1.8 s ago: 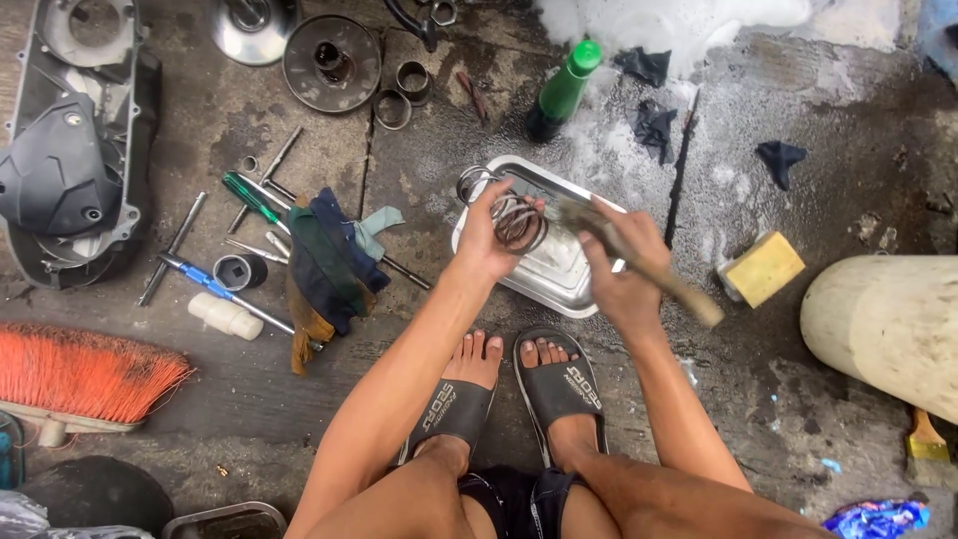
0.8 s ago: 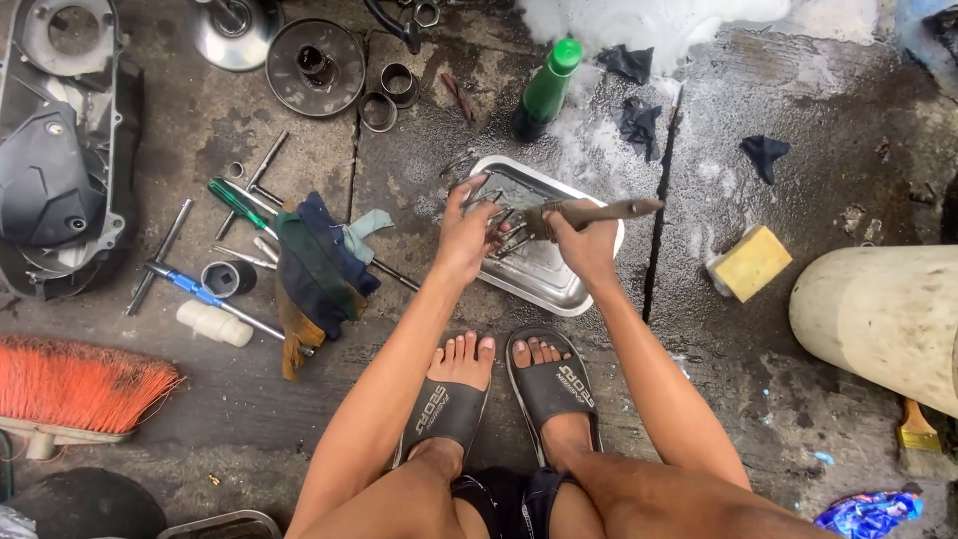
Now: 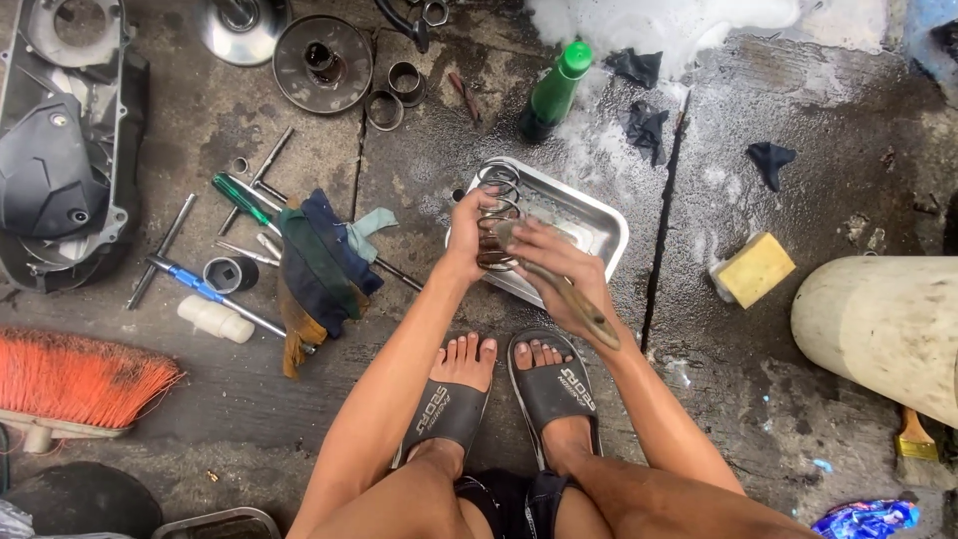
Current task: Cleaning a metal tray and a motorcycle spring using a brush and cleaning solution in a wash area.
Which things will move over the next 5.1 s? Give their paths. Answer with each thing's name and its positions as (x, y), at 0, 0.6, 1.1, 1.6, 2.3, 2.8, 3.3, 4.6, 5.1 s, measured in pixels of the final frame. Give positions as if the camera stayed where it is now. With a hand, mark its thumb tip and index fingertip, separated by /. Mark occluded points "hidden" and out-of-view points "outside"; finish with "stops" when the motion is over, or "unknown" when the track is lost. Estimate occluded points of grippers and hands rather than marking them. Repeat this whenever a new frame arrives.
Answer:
metal coil spring: (498, 217) (509, 244) (521, 220) (514, 232) (496, 231) (505, 238) (495, 223) (486, 250) (457, 219)
wooden-handled paintbrush: (557, 283) (603, 211) (666, 191) (617, 205) (595, 220) (563, 248) (571, 259) (591, 198) (616, 242)
left hand: (490, 198)/(498, 189) (531, 237)/(524, 222) (521, 250)/(519, 236) (521, 252)/(516, 239) (508, 235)/(488, 208) (503, 163)/(523, 194) (473, 160)/(519, 193) (481, 226)/(484, 235) (475, 218)/(469, 208)
right hand: (517, 267)/(507, 250) (541, 219)/(545, 194) (609, 188)/(612, 175) (576, 193)/(576, 185) (550, 204)/(554, 177) (519, 232)/(512, 208) (519, 254)/(513, 225) (545, 202)/(555, 184) (625, 238)/(632, 229)

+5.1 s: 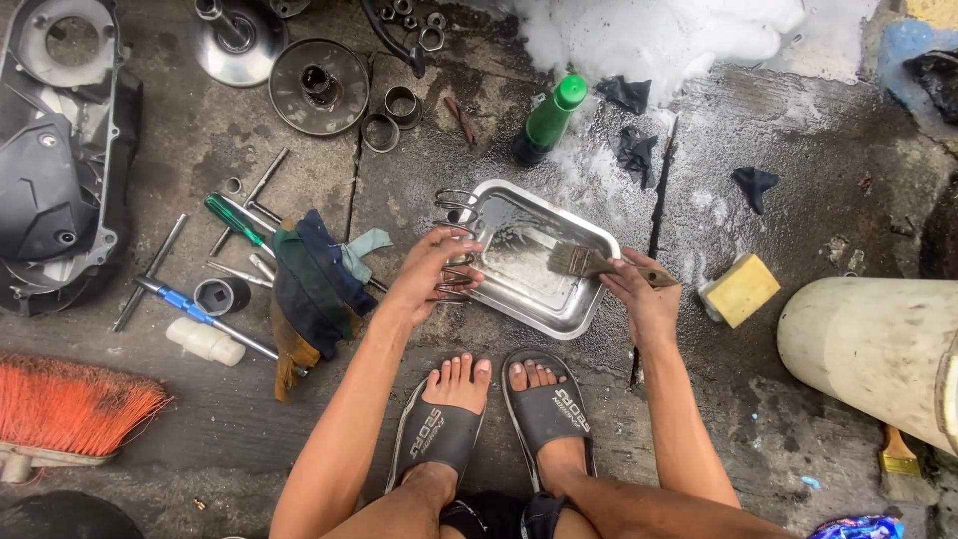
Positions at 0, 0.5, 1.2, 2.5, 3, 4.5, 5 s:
metal coil spring: (455, 246) (446, 248) (463, 239) (512, 256) (492, 248) (453, 257) (475, 247)
wooden-handled paintbrush: (609, 266) (597, 259) (598, 240) (588, 252) (613, 241) (597, 233) (597, 233)
green plastic bottle: (548, 121) (548, 121) (548, 121) (548, 121) (548, 121) (548, 116) (602, 153)
left hand: (473, 245)/(466, 234) (461, 249)/(457, 237) (467, 235)/(461, 211) (500, 227)/(507, 255) (491, 213)/(510, 240) (482, 272)/(459, 233) (498, 256)/(479, 221)
right hand: (618, 264)/(625, 254) (607, 257)/(606, 251) (599, 250)/(606, 236) (558, 258)/(560, 238) (596, 236)/(603, 226) (509, 158)/(550, 110) (607, 225)/(622, 167)

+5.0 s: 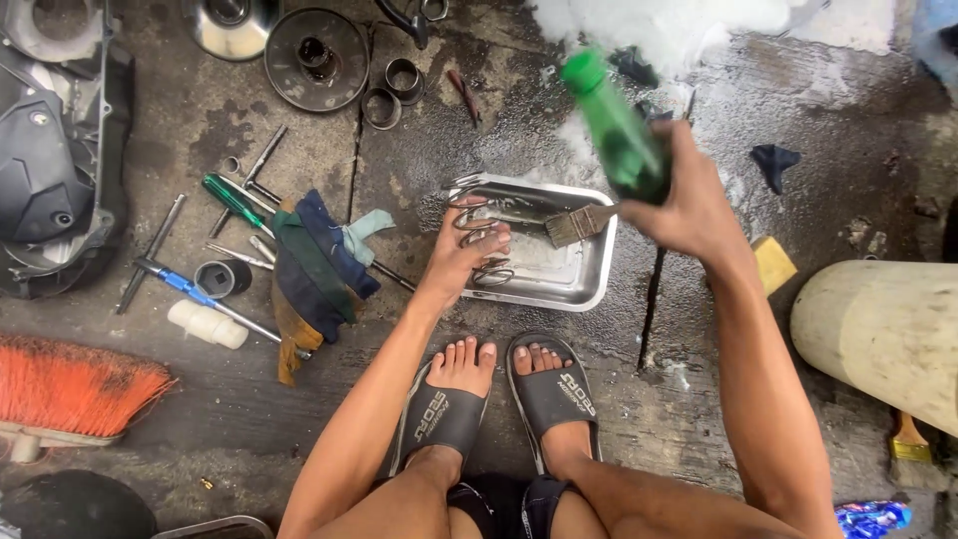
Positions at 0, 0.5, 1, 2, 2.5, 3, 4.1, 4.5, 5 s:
metal coil spring: (481, 231) (506, 232) (515, 237) (491, 247) (492, 246) (491, 238) stops
green plastic bottle: (618, 132) (630, 282) (635, 276) (670, 308) (664, 298) (648, 294) (646, 313) (654, 335) (656, 322)
left hand: (505, 240)/(485, 203) (498, 198)/(517, 202) (533, 220)/(495, 192) (487, 235)/(489, 216) (501, 227)/(493, 216) (487, 215)/(494, 207) (474, 214)/(484, 205) (493, 211)/(507, 216) (485, 208)/(499, 203)
right hand: (621, 209)/(639, 146) (664, 318)/(661, 243) (676, 327)/(688, 271) (607, 341)/(639, 288) (614, 332)/(646, 269) (608, 335)/(634, 273) (605, 338)/(615, 281) (620, 358)/(624, 298) (619, 371)/(628, 290)

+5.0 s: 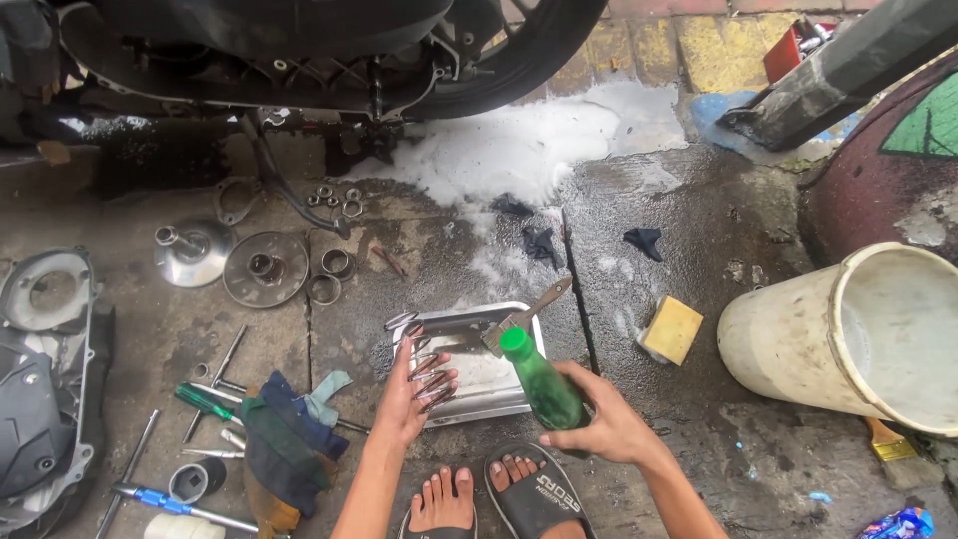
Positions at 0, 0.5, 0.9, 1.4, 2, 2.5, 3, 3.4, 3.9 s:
metal coil spring: (422, 361) (420, 361) (420, 360) (420, 360) (419, 359) (444, 365) (453, 356) (457, 342) (460, 345)
green plastic bottle: (545, 388) (561, 374) (542, 384) (557, 376) (561, 398) (544, 384) (550, 349) (539, 335) (509, 340)
left hand: (407, 340)/(423, 333) (406, 338)/(419, 328) (404, 339)/(419, 328) (405, 338)/(418, 329) (407, 340)/(416, 326) (466, 366)/(447, 336) (450, 330)/(440, 320) (478, 362)/(455, 320) (473, 354)/(454, 323)
right hand: (546, 443)/(543, 372) (554, 429)/(540, 355) (538, 441)/(530, 373) (549, 434)/(542, 366) (544, 442)/(535, 391) (589, 426)/(550, 362) (603, 376)/(577, 332) (590, 354)/(566, 311) (570, 336)/(530, 302)

